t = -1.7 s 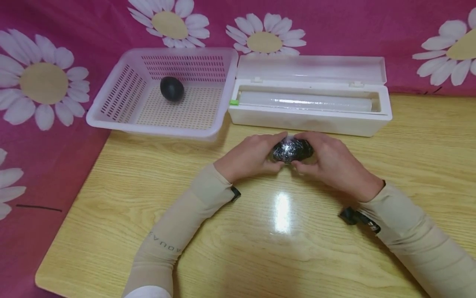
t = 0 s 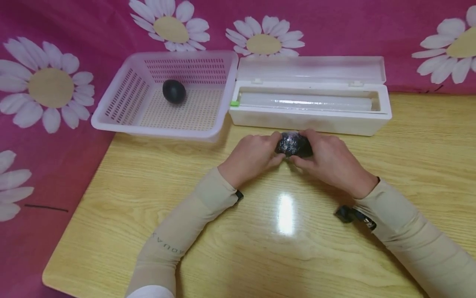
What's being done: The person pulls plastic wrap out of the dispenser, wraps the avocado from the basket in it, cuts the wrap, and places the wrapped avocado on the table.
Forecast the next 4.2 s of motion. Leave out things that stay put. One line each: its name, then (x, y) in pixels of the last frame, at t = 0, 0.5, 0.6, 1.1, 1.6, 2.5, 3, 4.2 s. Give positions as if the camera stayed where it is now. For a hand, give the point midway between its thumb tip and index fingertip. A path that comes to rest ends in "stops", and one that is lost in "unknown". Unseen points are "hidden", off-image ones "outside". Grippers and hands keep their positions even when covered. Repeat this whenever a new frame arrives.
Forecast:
avocado wrapped in plastic film: (294, 145) (295, 145) (295, 144) (298, 144) (333, 153) (421, 156) (452, 155) (448, 156)
left hand: (282, 149) (282, 144) (281, 144) (291, 139) (324, 150) (404, 154) (433, 153) (403, 142)
right hand: (296, 146) (306, 145) (304, 146) (306, 147) (338, 155) (418, 153) (448, 152) (433, 147)

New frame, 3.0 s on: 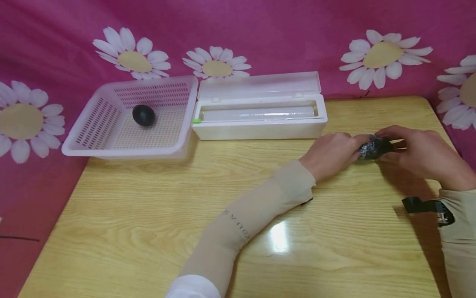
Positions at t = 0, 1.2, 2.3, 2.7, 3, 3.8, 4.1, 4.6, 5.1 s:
avocado wrapped in plastic film: (373, 147) (362, 151) (295, 135) stops
left hand: (362, 147) (336, 140) (244, 121) (242, 125) (242, 126) (238, 128) (233, 124) (235, 121) (237, 115)
right hand: (376, 146) (361, 142) (282, 122) (277, 125) (278, 125) (281, 130) (282, 130) (284, 122) (285, 113)

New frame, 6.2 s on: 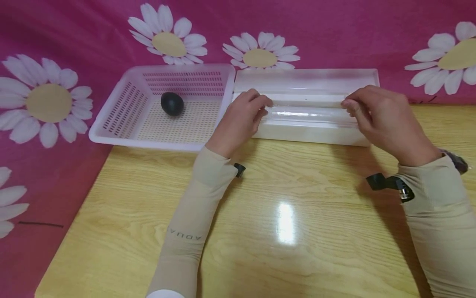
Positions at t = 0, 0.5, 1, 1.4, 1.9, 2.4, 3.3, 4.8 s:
left hand: (271, 111) (260, 104) (260, 105) (260, 105) (260, 105) (257, 108) (252, 105) (251, 104)
right hand: (343, 107) (346, 107) (347, 117) (358, 117) (364, 120) (363, 109) (366, 118) (373, 107)

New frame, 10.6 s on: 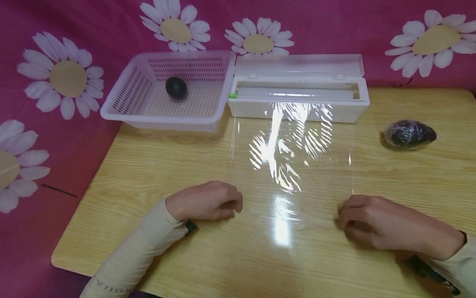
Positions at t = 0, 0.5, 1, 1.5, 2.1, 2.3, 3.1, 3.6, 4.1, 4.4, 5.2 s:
left hand: (239, 210) (234, 210) (235, 218) (245, 200) (248, 177) (248, 175) (236, 156) (219, 127) (202, 99) (188, 83) (179, 73)
right hand: (341, 227) (343, 230) (340, 234) (333, 198) (317, 165) (318, 165) (321, 165) stops

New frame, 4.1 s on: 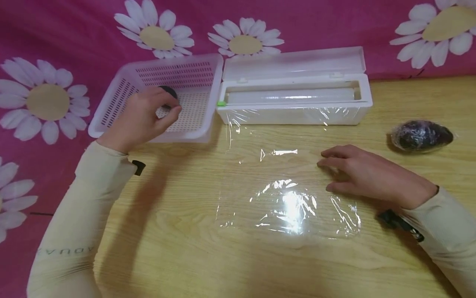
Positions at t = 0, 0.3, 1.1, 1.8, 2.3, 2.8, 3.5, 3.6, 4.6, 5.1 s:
bare dark avocado: (169, 94) (169, 94) (169, 94) (167, 99) (165, 100) (162, 98) (156, 72) (159, 71) (219, 101) (249, 127)
left hand: (185, 111) (172, 93) (166, 80) (174, 94) (177, 97) (174, 95) (169, 74) (172, 73) (229, 108) (255, 133)

